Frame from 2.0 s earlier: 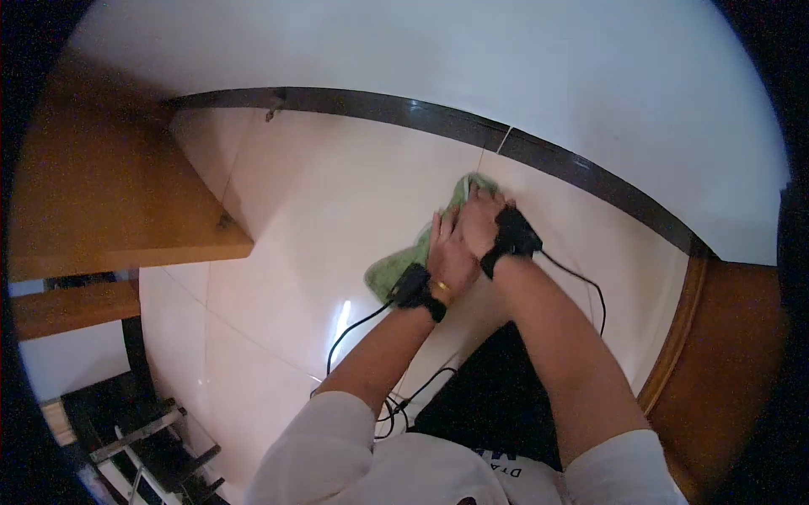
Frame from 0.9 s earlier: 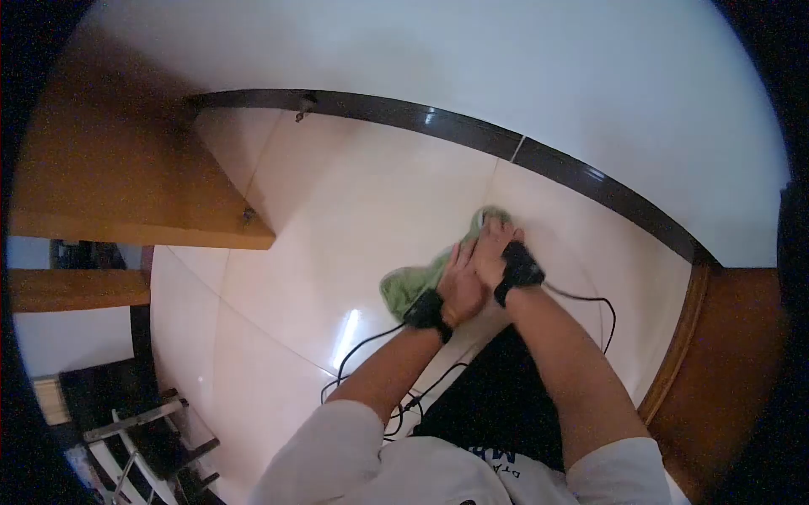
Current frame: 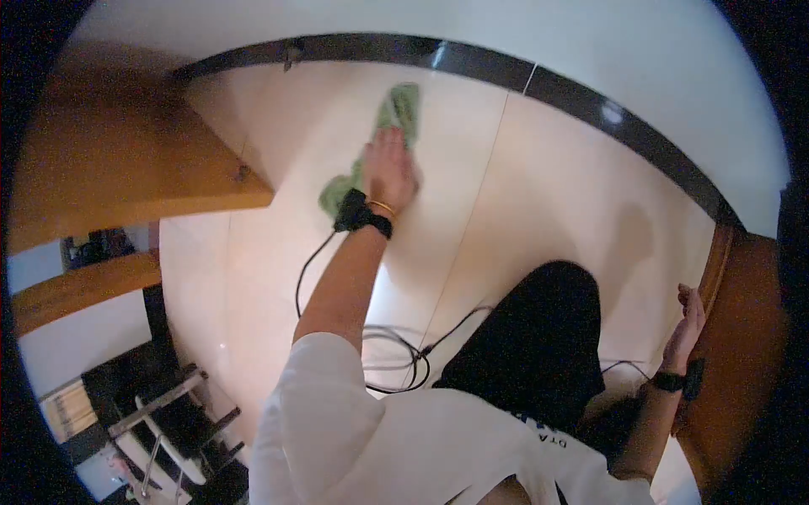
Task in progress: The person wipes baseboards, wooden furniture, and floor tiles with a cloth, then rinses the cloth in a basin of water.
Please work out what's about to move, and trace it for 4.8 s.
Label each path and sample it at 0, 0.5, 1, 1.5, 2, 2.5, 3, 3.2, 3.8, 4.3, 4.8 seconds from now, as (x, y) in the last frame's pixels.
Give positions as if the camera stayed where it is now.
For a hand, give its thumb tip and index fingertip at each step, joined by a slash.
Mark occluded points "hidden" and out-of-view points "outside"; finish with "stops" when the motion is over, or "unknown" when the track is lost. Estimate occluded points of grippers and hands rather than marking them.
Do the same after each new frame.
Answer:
green cloth: (374, 158) (417, 318) (411, 345) (492, 165) (596, 245) (599, 329) (590, 361) (582, 371) (594, 386) (586, 382) (589, 403)
left hand: (405, 155)/(397, 129) (427, 347)/(435, 325) (428, 358)/(433, 334) (498, 186)/(499, 157) (605, 305)/(630, 293) (585, 392)/(594, 374) (593, 342)/(599, 315) (588, 362)/(604, 334) (584, 379)/(609, 363) (586, 367)/(613, 360) (582, 390)/(600, 385)
right hand: (692, 290)/(681, 283) (559, 289)/(550, 289) (509, 367)/(510, 370) (587, 422)/(589, 415) outside/(615, 503) (615, 377)/(614, 371) (579, 391)/(611, 386) (570, 389)/(595, 392) (602, 398)/(612, 407) (588, 391)/(604, 384) (594, 420)/(610, 411)

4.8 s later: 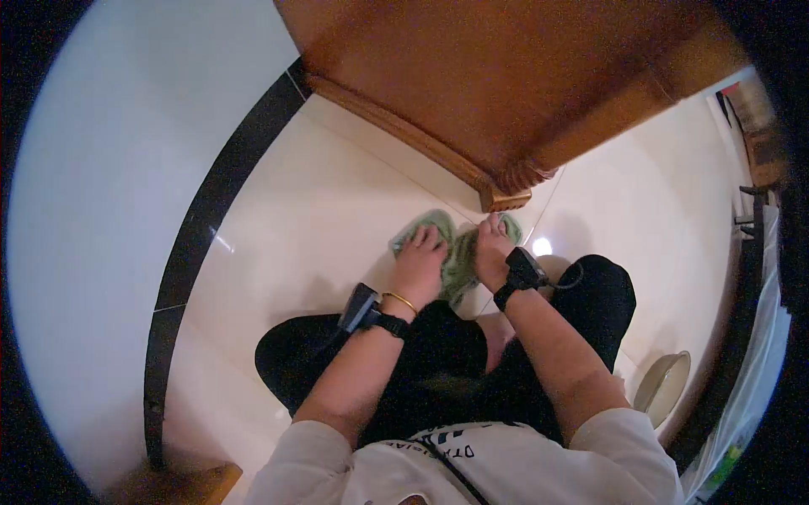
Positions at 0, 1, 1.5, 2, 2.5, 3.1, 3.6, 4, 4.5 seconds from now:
green cloth: (458, 252) (481, 250) (422, 221) (449, 227) (377, 165) (345, 151) (430, 222) (334, 151) (310, 145)
left hand: (433, 262)/(442, 240) (463, 282)/(460, 282) (408, 243)/(402, 241) (443, 242)/(442, 217) (369, 166)/(371, 143) (340, 149)/(336, 129) (422, 226)/(432, 204) (329, 149)/(329, 127) (300, 151)/(290, 134)
right hand: (482, 246)/(484, 225) (479, 250)/(493, 234) (425, 216)/(423, 195) (454, 238)/(469, 211) (375, 175)/(390, 144) (359, 156)/(363, 137) (437, 239)/(440, 212) (335, 155)/(340, 126) (311, 126)/(312, 102)

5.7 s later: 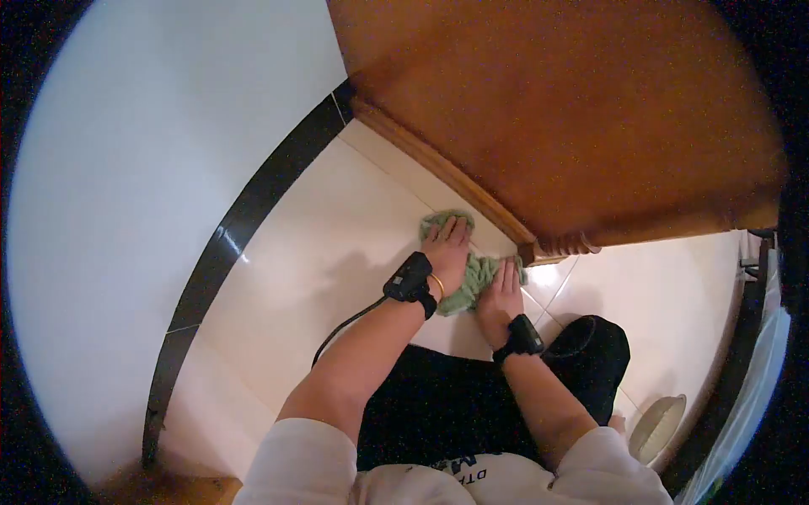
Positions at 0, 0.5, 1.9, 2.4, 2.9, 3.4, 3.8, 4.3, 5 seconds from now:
green cloth: (470, 269) (487, 287) (551, 280) (557, 261) (561, 258) (500, 218) (415, 212) (286, 282) (341, 401)
left hand: (461, 255)/(465, 227) (481, 279)/(482, 264) (537, 287)/(535, 269) (550, 282)/(546, 261) (544, 271)/(538, 258) (503, 237)/(490, 225) (477, 211)/(423, 192) (289, 331)/(269, 314) (287, 452)/(267, 449)
right hand: (482, 291)/(502, 262) (503, 308)/(503, 283) (576, 281)/(575, 254) (588, 253)/(584, 225) (585, 253)/(589, 240) (523, 220)/(522, 203) (430, 230)/(428, 208) (296, 306)/(280, 281) (348, 410)/(338, 396)

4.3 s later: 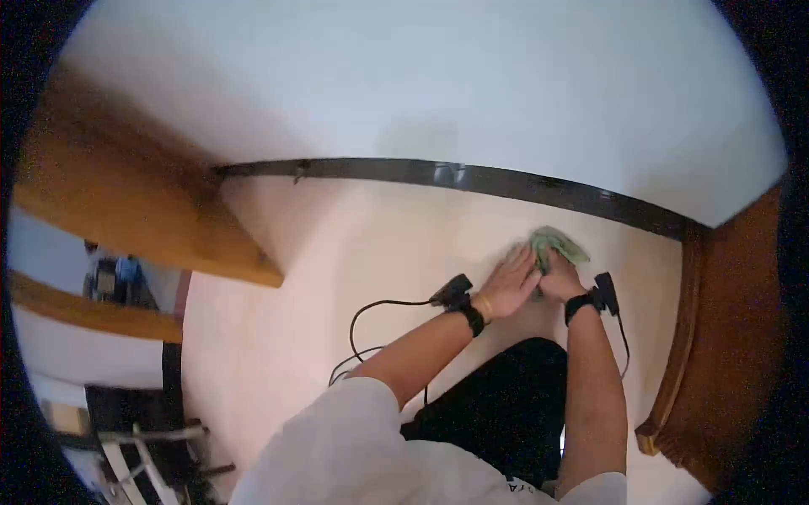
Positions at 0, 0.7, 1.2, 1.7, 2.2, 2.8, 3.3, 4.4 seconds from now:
green cloth: (552, 249) (455, 344) (443, 346) (430, 344) (421, 332) (397, 293) (361, 271) (316, 223)
light brown wooden door: (133, 196) (133, 196) (168, 244) (194, 328) stops
left hand: (536, 278)/(531, 251) (368, 317)/(356, 296) (294, 303)/(285, 290) (340, 356)/(321, 342) (338, 355)/(321, 340) (346, 361)/(331, 345) (275, 335)/(260, 334) (285, 332)/(270, 330)
right hand: (538, 268)/(547, 243) (452, 355)/(455, 339) (445, 354)/(442, 338) (432, 355)/(431, 331) (425, 343)/(426, 309) (398, 301)/(400, 269) (354, 274)/(366, 248) (301, 221)/(311, 206)

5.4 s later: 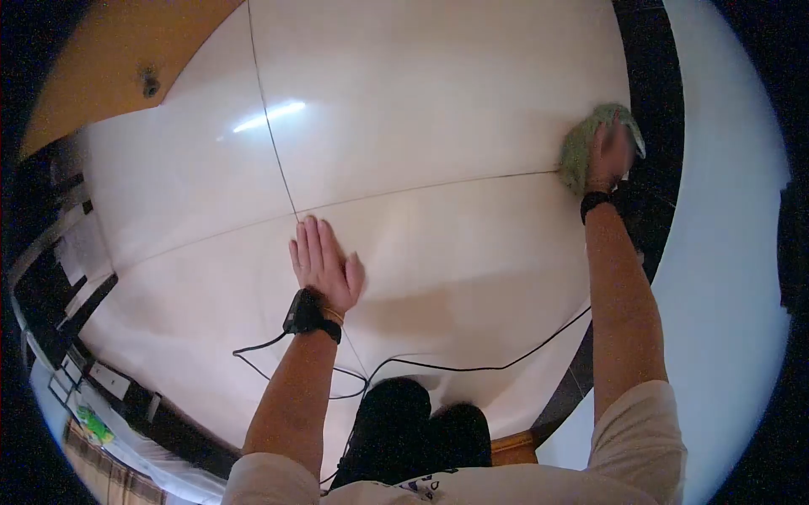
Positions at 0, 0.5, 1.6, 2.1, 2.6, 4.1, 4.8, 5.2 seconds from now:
green cloth: (597, 149) (598, 149) (575, 188) (484, 203) (449, 202) (527, 177) (601, 161) (376, 199)
right hand: (601, 124)/(616, 114) (603, 128)/(620, 124) (579, 178)/(593, 165) (488, 194)/(493, 180) (428, 207)/(441, 186) (532, 169)/(551, 160) (614, 151)/(617, 161) (357, 200)/(372, 180)

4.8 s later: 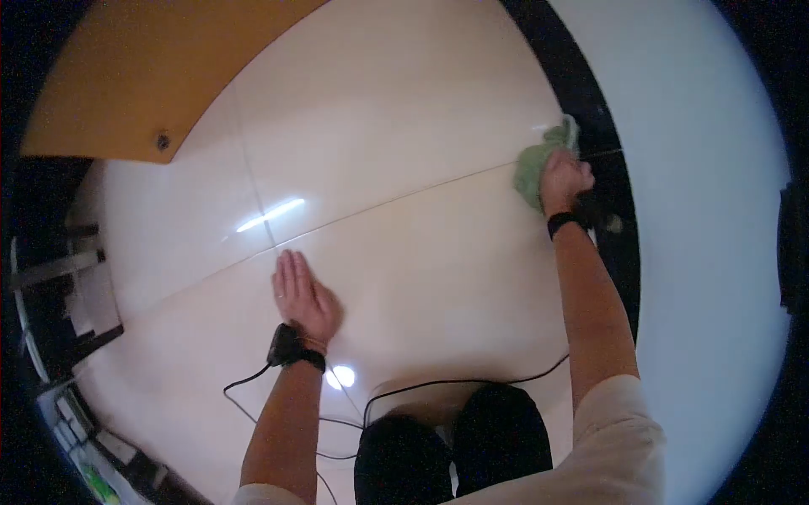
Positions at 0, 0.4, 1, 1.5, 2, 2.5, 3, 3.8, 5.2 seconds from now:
green cloth: (546, 164) (345, 237) (453, 151) (273, 235) (280, 70) (278, 196) (174, 267) (219, 238) (301, 293)
left hand: (316, 283)/(296, 254) (312, 285)/(283, 255) (301, 254)/(269, 251) (305, 283)/(273, 276) (308, 284)/(280, 281) (304, 276)/(280, 271) (296, 275)/(273, 269) (283, 272)/(258, 266) (323, 321)/(299, 313)
right hand: (553, 149)/(562, 159) (329, 240)/(340, 221) (447, 140)/(460, 131) (281, 268)/(273, 241) (273, 75)/(291, 57) (285, 217)/(276, 188) (183, 280)/(166, 262) (222, 247)/(206, 223) (331, 317)/(315, 298)

